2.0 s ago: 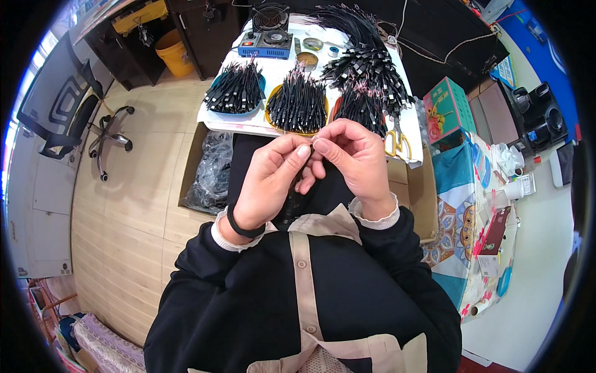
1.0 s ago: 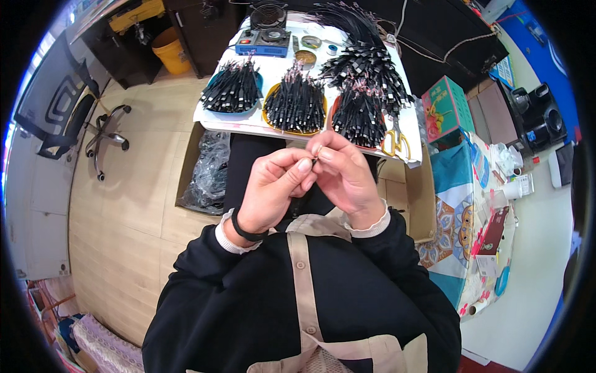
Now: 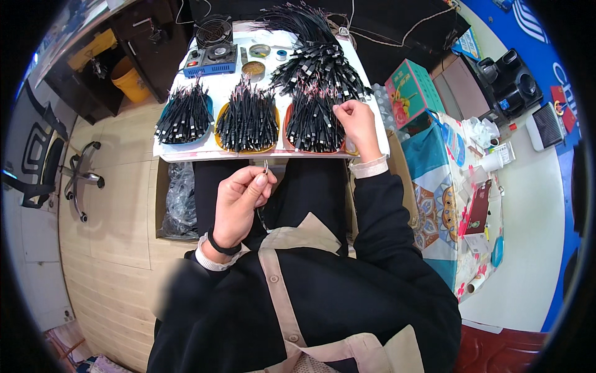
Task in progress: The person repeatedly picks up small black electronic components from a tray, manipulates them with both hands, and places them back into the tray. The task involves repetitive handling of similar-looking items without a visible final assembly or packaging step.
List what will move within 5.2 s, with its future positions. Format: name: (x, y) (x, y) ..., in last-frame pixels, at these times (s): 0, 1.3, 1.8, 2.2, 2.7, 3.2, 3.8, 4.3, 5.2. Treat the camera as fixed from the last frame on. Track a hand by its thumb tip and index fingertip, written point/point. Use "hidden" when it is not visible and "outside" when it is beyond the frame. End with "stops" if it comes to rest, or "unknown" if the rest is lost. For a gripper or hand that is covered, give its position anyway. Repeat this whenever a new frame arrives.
bunch of short black cables: (263, 188) (283, 178) (290, 192) (285, 173) (277, 178) (274, 168) (232, 133) (263, 207) (287, 186)
short black cable: (336, 126) (286, 171) (293, 187) hidden hidden hidden hidden hidden hidden
long black USB cable: hidden hidden hidden hidden hidden (352, 49) (250, 183) (278, 168) (296, 181)
left hand: (264, 176)/(273, 179) (281, 177)/(291, 179) (285, 190)/(295, 200) (282, 180)/(290, 184) (275, 182)/(284, 188) (271, 171)/(280, 175) (222, 102)/(238, 99) (261, 199)/(272, 201) (282, 189)/(293, 188)
right hand: (334, 107)/(340, 112) (295, 169)/(295, 168) (299, 180)/(292, 177) (311, 122)/(306, 122) (342, 57)/(350, 60) (349, 41)/(350, 46) (271, 216)/(277, 212) (301, 144)/(288, 142) (311, 172)/(304, 170)

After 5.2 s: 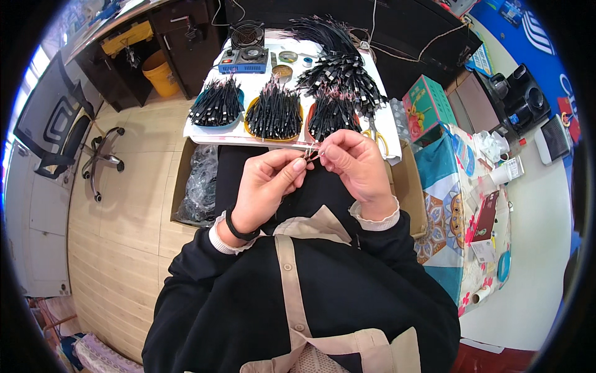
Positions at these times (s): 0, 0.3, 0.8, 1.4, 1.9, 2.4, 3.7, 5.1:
bunch of short black cables: (307, 160) (309, 165) (308, 165) (315, 178) (317, 178) (311, 182) (304, 185) (310, 191)
left hand: (302, 162)/(312, 164) (302, 166)/(314, 165) (300, 167)/(312, 167) (310, 179)/(319, 182) (311, 180)/(320, 181) (308, 181)/(316, 182) (299, 186)/(302, 195) (301, 200)/(305, 186)
right hand: (329, 149)/(323, 148) (329, 153)/(316, 158) (319, 157)/(315, 158) (322, 166)/(318, 165) (318, 167)/(310, 157) (311, 175)/(311, 152) (320, 189)/(317, 169) (317, 194)/(321, 189)

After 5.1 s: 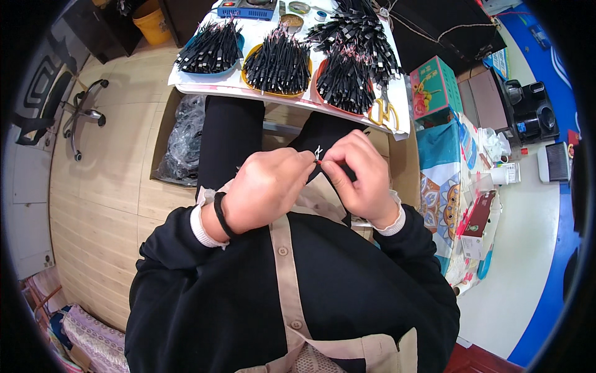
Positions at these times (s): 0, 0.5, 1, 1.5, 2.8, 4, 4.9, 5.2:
bunch of short black cables: (317, 161) (317, 160) (305, 166) (300, 159) (306, 169) (307, 163) (232, 69) (218, 83)
left hand: (306, 170)/(312, 155) (308, 166)/(307, 158) (297, 171)/(305, 174) (290, 157)/(298, 156) (298, 166)/(305, 164) (299, 165)/(307, 158) (300, 8)/(300, 5) (291, 20)/(290, 19)
right hand: (325, 165)/(330, 160) (324, 163)/(334, 150) (319, 178)/(319, 155) (336, 147)/(340, 142) (313, 172)/(320, 159) (320, 166)/(317, 153) (280, 159)/(278, 161) (283, 156)/(280, 160)

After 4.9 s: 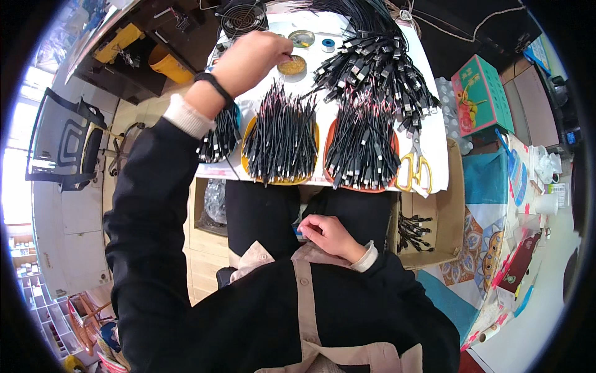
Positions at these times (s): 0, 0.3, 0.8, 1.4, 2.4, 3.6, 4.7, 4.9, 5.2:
bunch of short black cables: (229, 160) (229, 159) (229, 165) (224, 153) (222, 153) (408, 200) hidden hidden hidden
short black cable: hidden hidden hidden hidden hidden hidden (223, 110) (216, 114) (219, 169)
left hand: (287, 57)/(287, 52) (293, 61)/(292, 58) (294, 59)/(294, 57) (241, 44)/(239, 42) (233, 47)/(230, 45) (215, 176)/(218, 165) (224, 98)/(214, 104) (212, 93)/(210, 99) (214, 149)/(217, 148)
right hand: (303, 229)/(302, 229) (308, 222)/(306, 224) (305, 222)/(303, 225) (305, 222)/(304, 224) (308, 224)/(305, 225) (419, 179)/(415, 179) (430, 180)/(430, 189) (362, 142)/(371, 148) (313, 113)/(327, 115)

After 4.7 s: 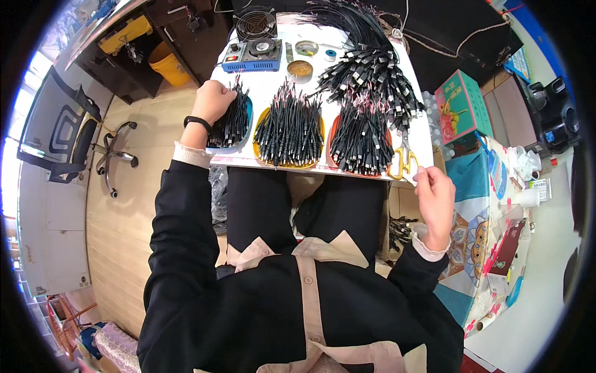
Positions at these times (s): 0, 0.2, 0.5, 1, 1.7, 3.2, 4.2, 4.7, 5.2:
short black cable: (231, 104) (228, 105) (236, 146) (254, 186) (282, 241) (277, 262) (315, 227) (301, 222) (306, 212)
short black cable: hidden hidden (315, 122) (295, 178) (290, 236) hidden hidden hidden hidden
short black cable: hidden hidden hidden hidden hidden hidden hidden (379, 144) (346, 181)
left hand: (233, 93)/(223, 98) (227, 84)/(223, 91) (234, 127)/(237, 126) (249, 164)/(254, 160) (288, 211)/(293, 208) (288, 238)/(294, 228) (310, 231)/(317, 228) (311, 201)/(320, 196) (302, 174)/(312, 165)
right hand: (420, 168)/(420, 178) (363, 131)/(369, 139) (316, 111)/(328, 114) (296, 146)/(303, 150) (311, 215)/(313, 204) (303, 243)/(307, 246) (322, 225)/(311, 204) (381, 128)/(385, 125) (351, 160)/(357, 158)

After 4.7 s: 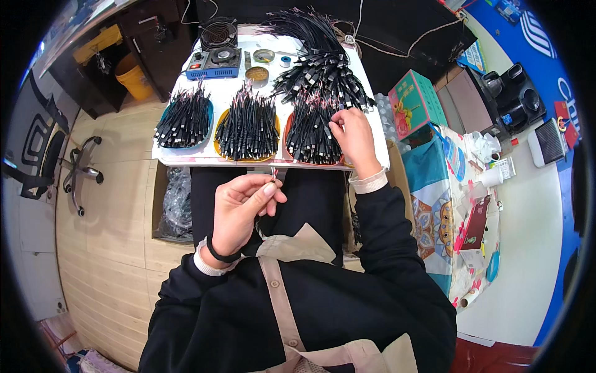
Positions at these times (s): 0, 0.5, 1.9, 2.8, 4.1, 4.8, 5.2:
short black cable: (263, 207) (266, 195) (286, 183) (292, 191) (257, 197) (239, 225) (259, 238)
short black cable: (332, 138) (301, 167) (288, 177) hidden hidden hidden hidden
long black USB cable: hidden hidden hidden hidden (349, 54) (240, 191) (284, 184)
left hand: (270, 186)/(278, 181) (260, 159)/(268, 150) (280, 186)/(290, 183) (286, 193)/(295, 195) (259, 166)/(270, 169) (227, 169)/(241, 168) (265, 199)/(278, 203)
right hand: (334, 123)/(337, 120) (305, 147)/(311, 145) (300, 173)/(296, 174) (298, 180)/(288, 167) (354, 44)/(356, 49) (265, 220)/(265, 211) (300, 162)/(294, 155)

